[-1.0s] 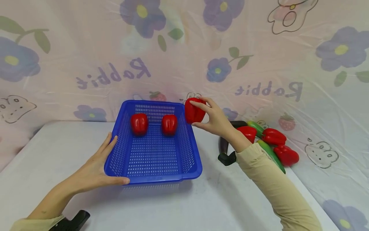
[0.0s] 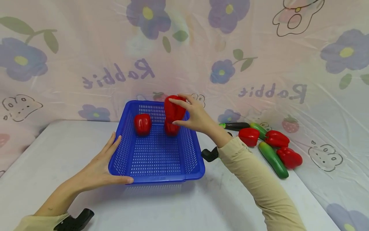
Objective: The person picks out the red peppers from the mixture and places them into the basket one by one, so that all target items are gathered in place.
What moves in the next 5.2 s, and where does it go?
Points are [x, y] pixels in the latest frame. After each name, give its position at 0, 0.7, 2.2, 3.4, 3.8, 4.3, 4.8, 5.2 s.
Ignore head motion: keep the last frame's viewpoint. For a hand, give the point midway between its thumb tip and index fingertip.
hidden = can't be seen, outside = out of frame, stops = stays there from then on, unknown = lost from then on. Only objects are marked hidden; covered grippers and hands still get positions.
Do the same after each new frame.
red bell pepper: [175, 109] [157, 118] [145, 140] [140, 141] stops
right hand: [173, 111] [155, 120] [142, 144] [137, 141] [140, 135] [146, 127] [158, 122] [168, 118]

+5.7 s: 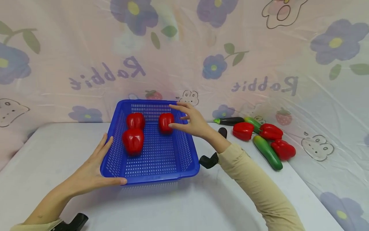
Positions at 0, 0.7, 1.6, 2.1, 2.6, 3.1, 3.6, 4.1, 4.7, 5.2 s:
right hand: [171, 116] [190, 117] [210, 120] [220, 121] [227, 125] [232, 126] [237, 126] [239, 126] [243, 126] [244, 128]

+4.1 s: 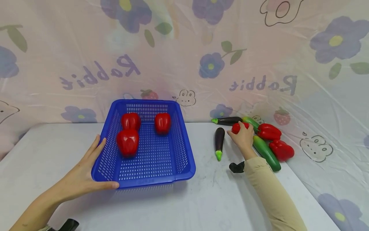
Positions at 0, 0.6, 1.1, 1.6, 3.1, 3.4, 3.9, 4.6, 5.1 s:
red bell pepper: [241, 129] [242, 129] [241, 128] [240, 128] [230, 120] [227, 120] [222, 119] [212, 115] [203, 113]
right hand: [237, 126] [241, 126] [242, 128] [240, 128] [228, 122] [225, 122] [221, 121] [212, 119] [204, 118]

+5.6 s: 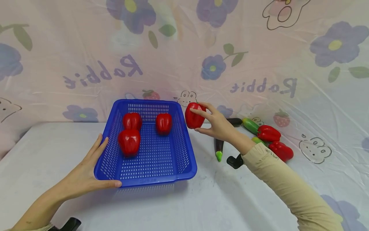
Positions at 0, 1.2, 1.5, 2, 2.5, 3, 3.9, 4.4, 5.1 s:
red bell pepper: [195, 116] [177, 124] [172, 128] [166, 133] [164, 134] [161, 139] [166, 142] stops
right hand: [195, 120] [176, 128] [170, 132] [165, 137] [161, 136] [159, 140] [165, 134] [171, 132] [182, 131]

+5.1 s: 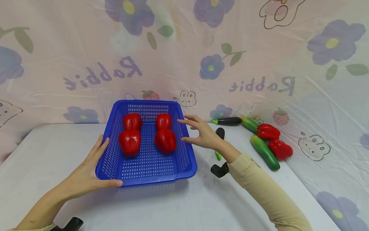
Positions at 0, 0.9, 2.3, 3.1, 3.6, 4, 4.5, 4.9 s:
right hand: [181, 131] [197, 132] [229, 135] [245, 136] [256, 136] [264, 137] [273, 137] [280, 139]

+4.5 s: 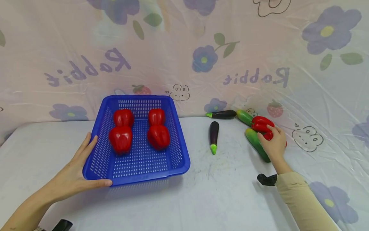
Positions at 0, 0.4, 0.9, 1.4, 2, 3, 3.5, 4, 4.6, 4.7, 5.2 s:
red bell pepper: [275, 141] [275, 141] [274, 141] [273, 141] [273, 141] [269, 125] [262, 120] [253, 117] [242, 116] [240, 116] [230, 115]
right hand: [267, 130] [275, 132] [277, 135] [280, 136] [277, 138] [273, 121] [264, 117] [255, 116] [244, 116] [242, 116] [232, 117]

